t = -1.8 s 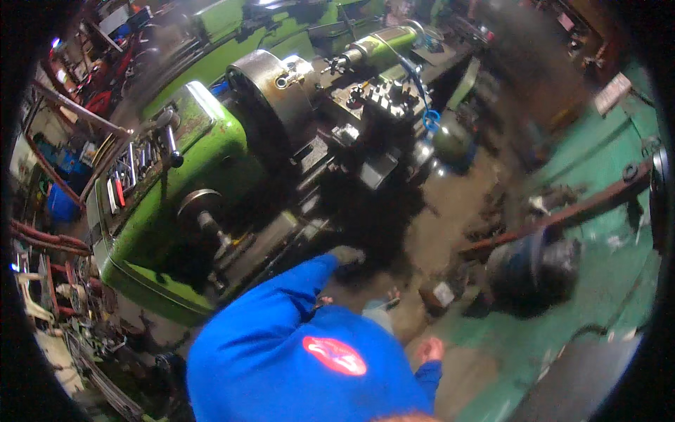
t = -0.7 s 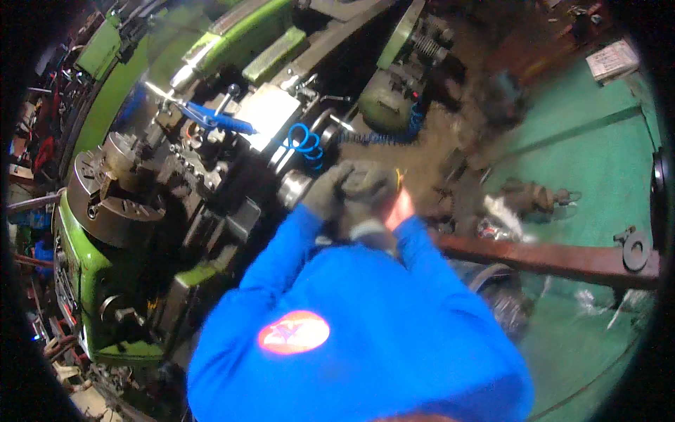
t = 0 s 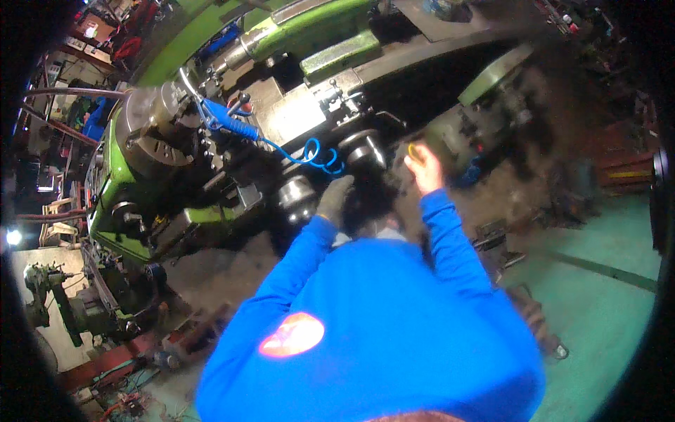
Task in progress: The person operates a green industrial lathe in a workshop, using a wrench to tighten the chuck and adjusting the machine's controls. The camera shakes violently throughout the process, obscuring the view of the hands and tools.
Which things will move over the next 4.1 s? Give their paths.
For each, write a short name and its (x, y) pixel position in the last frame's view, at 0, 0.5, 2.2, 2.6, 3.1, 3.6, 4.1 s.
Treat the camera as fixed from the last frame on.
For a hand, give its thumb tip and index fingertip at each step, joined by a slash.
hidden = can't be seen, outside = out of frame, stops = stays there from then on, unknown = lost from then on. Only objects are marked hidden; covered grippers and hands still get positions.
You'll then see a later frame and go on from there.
left hand: (350, 183)/(354, 179) (359, 177)/(364, 159) (366, 202)/(368, 191) (383, 194)/(384, 188) (395, 191)/(395, 178) (391, 193)/(389, 179) (396, 195)/(396, 178)
right hand: (405, 159)/(407, 148) (392, 190)/(392, 172) (377, 198)/(381, 195) (397, 184)/(398, 186) (397, 169)/(391, 164) (392, 160)/(392, 157) (396, 149)/(367, 151)

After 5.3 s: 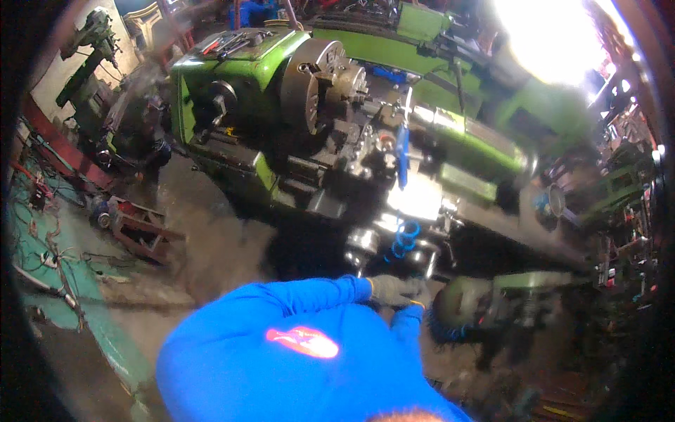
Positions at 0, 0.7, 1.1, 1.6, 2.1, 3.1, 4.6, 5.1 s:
long-handled steel chuck wrench: hidden hidden hidden hidden hidden (283, 118) (380, 86) (417, 73)
left hand: (411, 302)/(413, 295) (329, 208)/(330, 210) (268, 194)/(268, 197) (250, 183)/(246, 182) (252, 188)/(253, 187) (250, 129)/(254, 116) (338, 59)/(320, 41) (325, 77)/(310, 55)
right hand: (429, 276)/(419, 276) (455, 232)/(469, 225) (462, 184)/(471, 182) (338, 135)/(339, 138) (325, 137)/(334, 137) (306, 95)/(312, 63) (384, 139)/(390, 137) (397, 147)/(402, 147)

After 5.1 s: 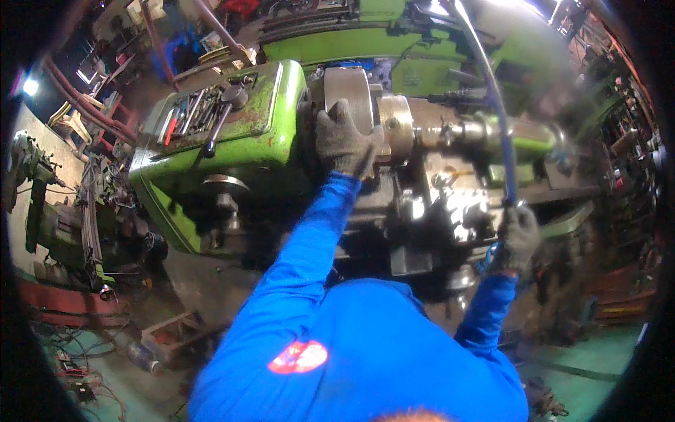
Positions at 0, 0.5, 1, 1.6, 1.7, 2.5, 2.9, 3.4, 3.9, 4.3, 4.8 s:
long-handled steel chuck wrench: (500, 111) (480, 143) (466, 134) (440, 110) (433, 108) (430, 84) (428, 77) (435, 77) (433, 71) (397, 66) (397, 37)
left hand: (376, 130)/(341, 101) (380, 172)/(345, 145) (374, 87)/(340, 63) (378, 116)/(347, 85) (377, 123)/(347, 90) (399, 85)/(383, 68) (397, 76)/(375, 71) (394, 72)/(362, 65) (396, 69)/(363, 65) (394, 83)/(366, 81) (406, 92)/(410, 58)
right hand: (508, 211)/(510, 207) (501, 229)/(504, 227) (498, 215)/(501, 211) (467, 160)/(483, 162) (462, 151)/(479, 154) (469, 105)/(483, 107) (466, 99)/(475, 92) (474, 99)/(482, 96) (490, 94)/(493, 91) (450, 54)/(448, 51) (446, 22)/(447, 15)

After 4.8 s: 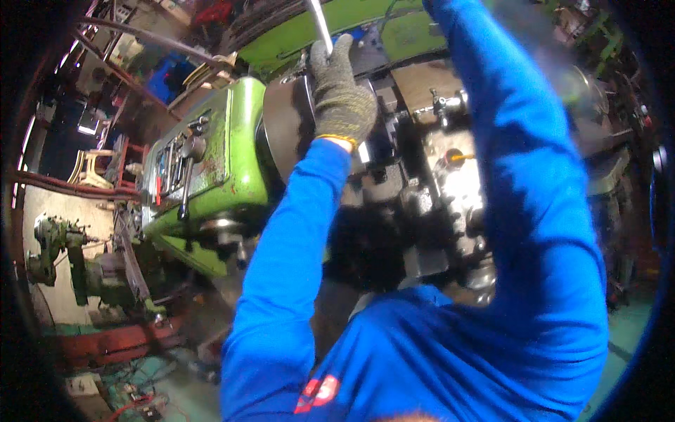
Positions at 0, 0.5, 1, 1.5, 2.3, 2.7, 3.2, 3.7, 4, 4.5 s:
long-handled steel chuck wrench: (320, 23) (278, 81) (285, 83) (275, 95) (267, 100) (280, 103) (370, 161) (422, 113) (429, 96) (417, 55)
left hand: (359, 85)/(347, 42) (385, 84)/(358, 60) (343, 65)/(324, 56) (341, 69)/(325, 50) (336, 61)/(315, 51) (311, 100)/(328, 59) (332, 70)/(341, 50) (345, 58)/(331, 66) (342, 55)/(325, 70) (338, 42)/(322, 65)
right hand: outside (424, 117)/(427, 116) (391, 103)/(388, 112) (384, 97)/(381, 108) (377, 106)/(378, 113) (373, 113)/(373, 116) (382, 116)/(379, 110) (391, 122)/(394, 119) (409, 102)/(398, 107) (405, 100)/(397, 106)

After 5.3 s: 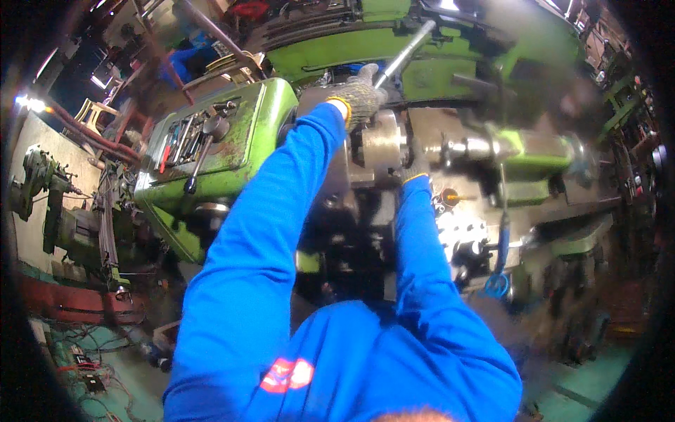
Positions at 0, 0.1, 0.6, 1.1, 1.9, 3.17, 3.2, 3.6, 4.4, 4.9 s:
long-handled steel chuck wrench: (397, 61) (384, 54) (338, 75) (313, 95) (310, 93) (292, 101) (295, 100) (292, 103) (301, 102) (294, 102)
small metal bushing: hidden hidden hidden hidden (432, 142) (402, 214) (403, 214) (400, 214) (383, 254) (368, 271)
left hand: (385, 94)/(374, 72) (389, 92)/(380, 65) (413, 93)/(392, 79) (401, 98)/(384, 77) (396, 100)/(377, 75) (392, 116)/(381, 75) (393, 118)/(384, 77) (394, 120)/(379, 88) (382, 115)/(374, 89) (384, 112)/(375, 87)
right hand: (418, 138)/(411, 138) (418, 139)/(412, 139) (414, 135)/(410, 140) (420, 136)/(422, 141) (427, 135)/(433, 133) (405, 237)/(412, 227) (405, 237)/(413, 226) (399, 235)/(405, 225) (364, 258)/(366, 250) (346, 280)/(357, 265)

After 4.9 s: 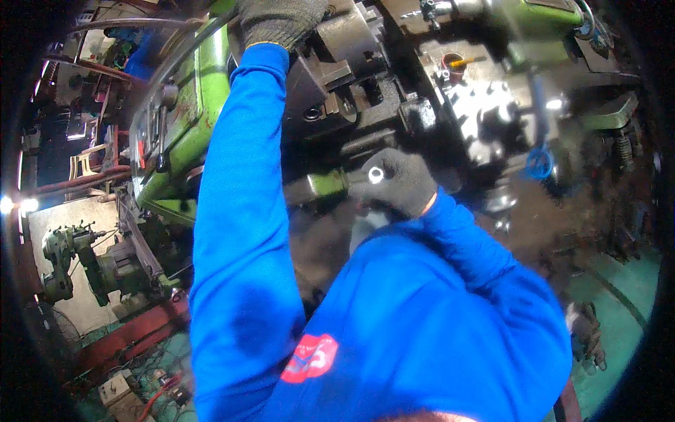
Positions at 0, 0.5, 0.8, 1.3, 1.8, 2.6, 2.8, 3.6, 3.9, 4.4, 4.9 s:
long-handled steel chuck wrench: (214, 25) (213, 26) (211, 30) (212, 30) (224, 23) (241, 10) (247, 8) (238, 19) (243, 16) (248, 13) (248, 6)
small metal bushing: (376, 175) (362, 201) (359, 202) (361, 208) (383, 146) (409, 100) (406, 103) hidden hidden hidden hidden
left hand: outside outside outside outside outside outside outside (303, 2)/outside (302, 7)/outside outside outside
right hand: (356, 193)/(366, 171) (348, 226)/(339, 198) (347, 224)/(337, 201) (351, 230)/(337, 209) (371, 151)/(373, 140) (403, 135)/(410, 125) (437, 165)/(445, 157) (572, 204)/(569, 200) unknown

